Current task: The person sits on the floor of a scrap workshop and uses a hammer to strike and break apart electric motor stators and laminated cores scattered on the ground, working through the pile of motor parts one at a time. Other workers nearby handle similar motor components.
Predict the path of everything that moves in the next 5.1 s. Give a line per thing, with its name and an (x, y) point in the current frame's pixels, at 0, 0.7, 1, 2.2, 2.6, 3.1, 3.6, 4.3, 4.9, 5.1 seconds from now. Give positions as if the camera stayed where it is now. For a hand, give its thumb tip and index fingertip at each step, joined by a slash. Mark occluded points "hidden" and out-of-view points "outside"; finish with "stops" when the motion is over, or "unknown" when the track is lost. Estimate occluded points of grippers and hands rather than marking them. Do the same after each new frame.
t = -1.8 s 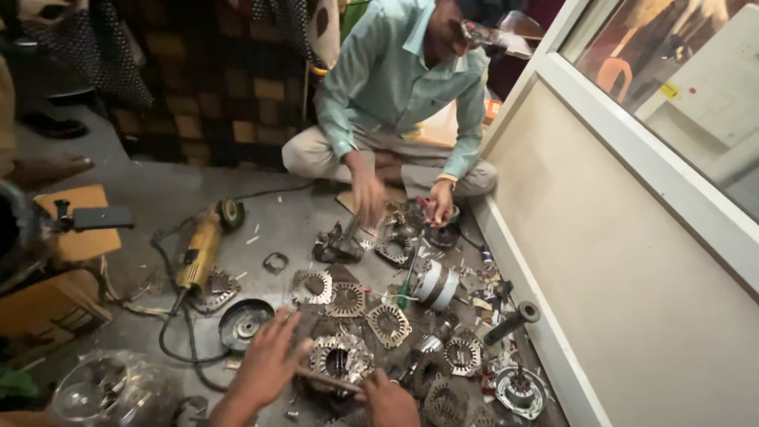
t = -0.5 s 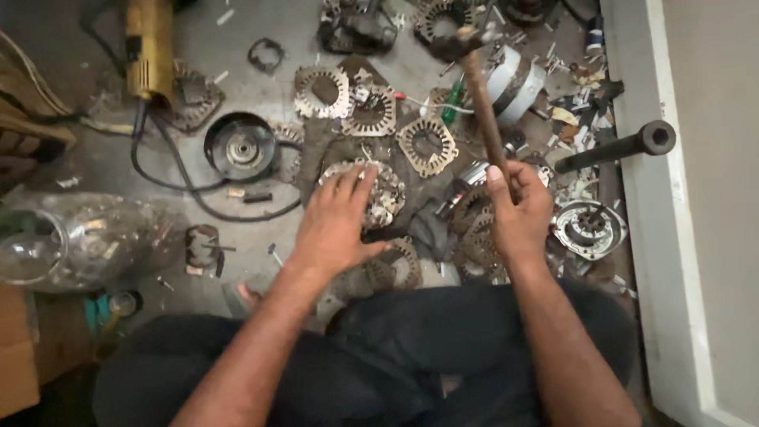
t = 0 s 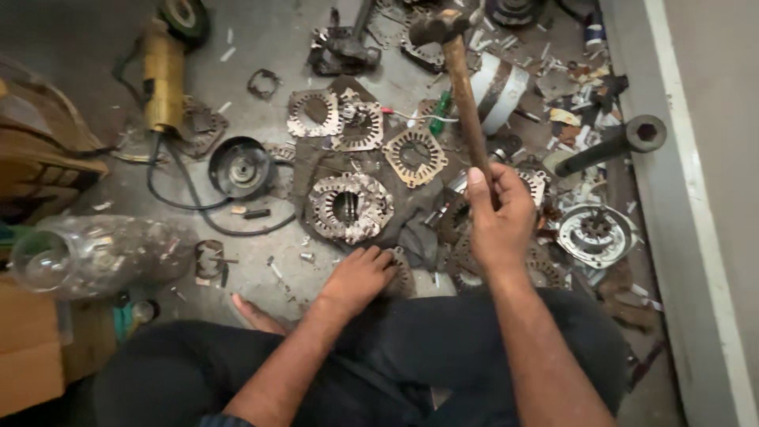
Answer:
wooden-handled hammer: (466, 104) (502, 89) (490, 90) (410, 248) (383, 272) (391, 258) (370, 244) (390, 234) (407, 224) (412, 221)
flat rusty metal bracket: hidden hidden hidden hidden hidden outside outside (466, 392) (332, 240) (304, 209)
square laminated stator core: (395, 273) (361, 282) (351, 285) (397, 264) stops
left hand: (381, 282)/(391, 272) (411, 282)/(427, 272) (401, 282)/(397, 278) outside outside outside outside (358, 249)/(353, 229) (315, 217)/(298, 201) (310, 212)/(303, 199)
right hand: (475, 174)/(473, 174) (503, 160)/(497, 161) (493, 160)/(489, 162) (402, 289)/(403, 273) (383, 310)/(383, 291) (393, 307)/(393, 291) (387, 301)/(390, 284) unknown

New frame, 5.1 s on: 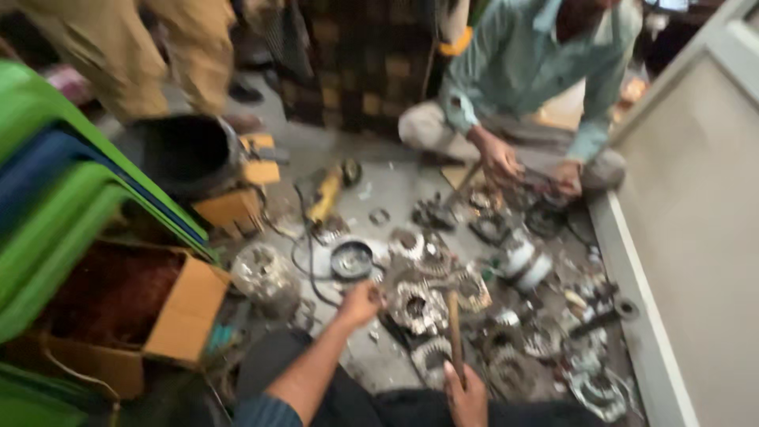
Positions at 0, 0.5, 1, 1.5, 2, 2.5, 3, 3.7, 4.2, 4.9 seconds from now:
wooden-handled hammer: (455, 332) (585, 405) (427, 337) (439, 337) (480, 337) (533, 337) (525, 375) (516, 314) (551, 339) (444, 325)
flat rusty metal bracket: (387, 297) (394, 288) (388, 292) (401, 270) (346, 253) (345, 258) (333, 267) (343, 264) (351, 270) (391, 303)
left hand: (391, 300)/(388, 290) (386, 301)/(383, 290) (374, 302)/(373, 295) (395, 280)/(388, 266) (345, 258)/(338, 254) (338, 262)/(330, 257) (333, 265)/(330, 264) (338, 271)/(328, 265) (344, 278)/(335, 265) (379, 311)/(371, 306)
right hand: (448, 360)/(450, 374) (520, 397)/(516, 376) (424, 374)/(428, 381) (427, 346)/(429, 348) (450, 291)/(448, 296) (520, 296)/(513, 301) (513, 317)/(521, 293) (493, 328)/(494, 339) (508, 334)/(506, 338) (453, 346)/(465, 355)

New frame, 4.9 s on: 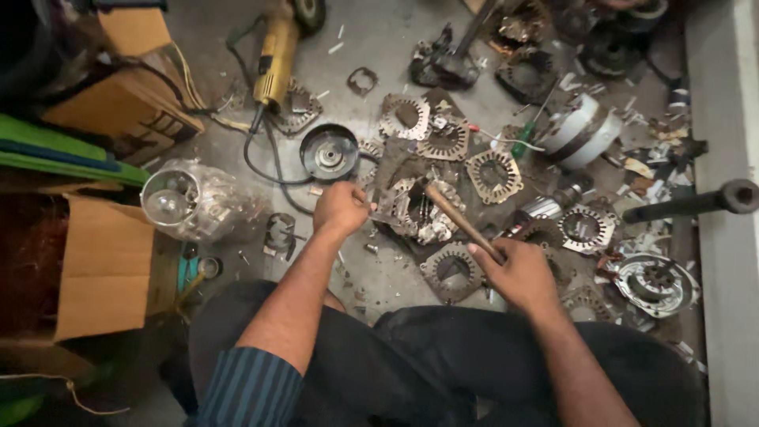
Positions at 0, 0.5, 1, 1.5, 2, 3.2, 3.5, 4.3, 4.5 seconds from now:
wooden-handled hammer: (460, 223) (443, 233) (467, 221) (664, 273) (627, 342) (565, 325) (504, 246) hidden hidden
flat rusty metal bracket: (389, 196) (385, 197) (387, 190) (367, 156) (377, 158) (297, 112) (298, 102) (330, 101) (344, 123)
left hand: (375, 207)/(364, 202) (374, 206)/(365, 200) (377, 199)/(364, 190) (374, 152)/(366, 148) (367, 151)/(358, 162) (302, 126)/(291, 121) (305, 123)/(294, 117) (331, 132)/(327, 118) (344, 141)/(339, 125)
right hand: (472, 250)/(488, 256) (463, 257)/(475, 265) (481, 247)/(493, 256) (585, 273)/(571, 270) (563, 285)/(543, 273) (524, 254)/(505, 259) (476, 257)/(473, 282) (443, 379)/(447, 359) (485, 365)/(471, 341)

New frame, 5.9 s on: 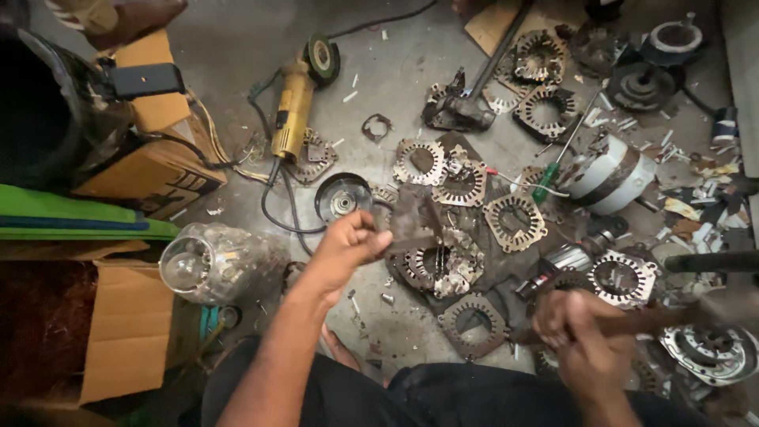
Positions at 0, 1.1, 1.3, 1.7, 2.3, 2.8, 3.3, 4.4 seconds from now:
wooden-handled hammer: (634, 323) (450, 289) (451, 289) (452, 289) (455, 283) (455, 289) (472, 271) (530, 259)
flat rusty metal bracket: (413, 228) (402, 247) (403, 247) (406, 249) (411, 245) (411, 249) (412, 247) (463, 278)
left hand: (387, 234)/(380, 226) (388, 253)/(381, 254) (391, 253)/(381, 254) (392, 253)/(382, 248) (396, 255)/(386, 249) (397, 256)/(389, 252) (395, 248)/(386, 245) (476, 296)/(464, 278)
right hand: (580, 299)/(559, 325) (464, 305)/(476, 305) (465, 306)/(479, 304) (464, 305)/(478, 305) (469, 304)/(481, 302) (469, 310)/(480, 308) (484, 291)/(489, 293) (502, 269)/(512, 277)

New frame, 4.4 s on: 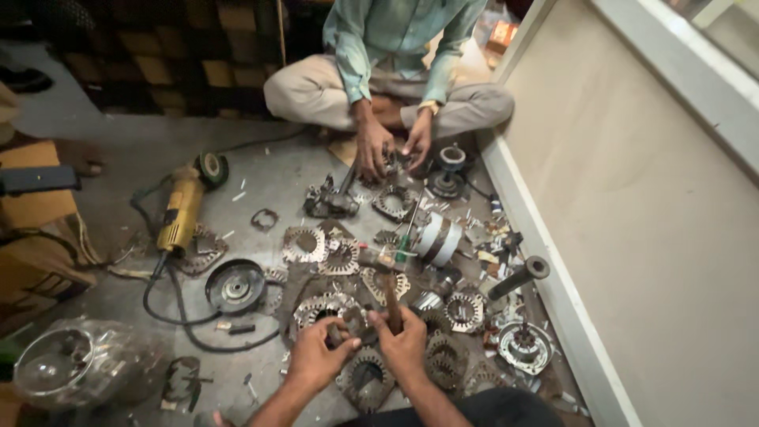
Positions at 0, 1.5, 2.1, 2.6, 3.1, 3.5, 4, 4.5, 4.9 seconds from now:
wooden-handled hammer: (391, 302) (383, 315) (383, 319) (390, 313) (387, 311) (376, 315) (347, 332) (349, 334) (348, 348)
flat rusty metal bracket: (346, 332) (347, 325) (346, 339) (354, 339) (356, 341) (340, 327) (299, 317) stops
left hand: (358, 345)/(347, 332) (349, 334)/(340, 326) (349, 348)/(336, 340) (354, 343)/(350, 342) (356, 351)/(351, 347) (330, 326)/(328, 322) (287, 320)/(280, 321) stops
right hand: (373, 315)/(382, 321) (372, 338)/(362, 326) (367, 357)/(373, 342) (368, 348)/(376, 338) (364, 345)/(372, 342) (357, 339)/(365, 336) (358, 347)/(364, 345) (359, 351)/(367, 353) (354, 362)/(359, 361)

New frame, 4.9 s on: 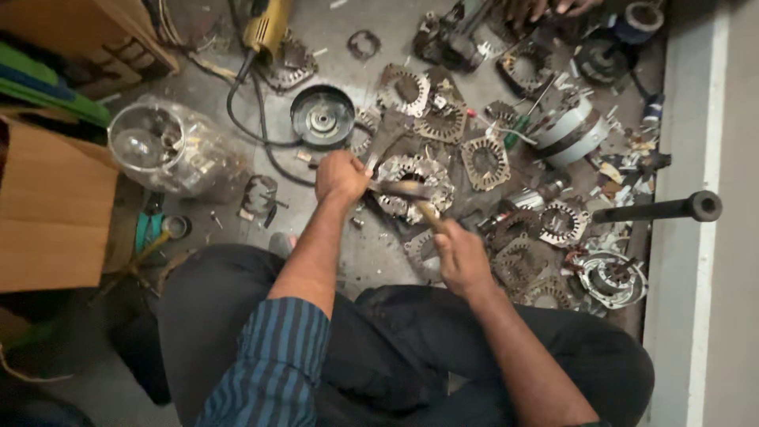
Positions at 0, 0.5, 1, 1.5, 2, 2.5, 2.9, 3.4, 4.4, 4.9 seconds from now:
wooden-handled hammer: (432, 217) (426, 209) (426, 205) (423, 199) (472, 177) (428, 179) (451, 166) (466, 168) (467, 190) (459, 221)
flat rusty metal bracket: (382, 172) (380, 172) (377, 175) (378, 177) (404, 175) (396, 209) (403, 205) (409, 192) (425, 224) (427, 222)
left hand: (372, 172)/(362, 171) (370, 174)/(360, 171) (370, 177)/(360, 173) (371, 175)/(361, 170) (388, 175)/(388, 165) (394, 223)/(393, 202) (403, 219)/(400, 211) (398, 200)/(392, 191) (434, 228)/(422, 226) (431, 222)/(423, 223)
right hand: (436, 233)/(439, 233) (431, 229)/(438, 232) (433, 221)/(442, 225) (432, 216)/(440, 223) (444, 198)/(452, 195) (409, 218)/(415, 202) (422, 201)/(433, 185) (428, 205)/(442, 189) (440, 214)/(455, 210) (443, 226)/(450, 225)

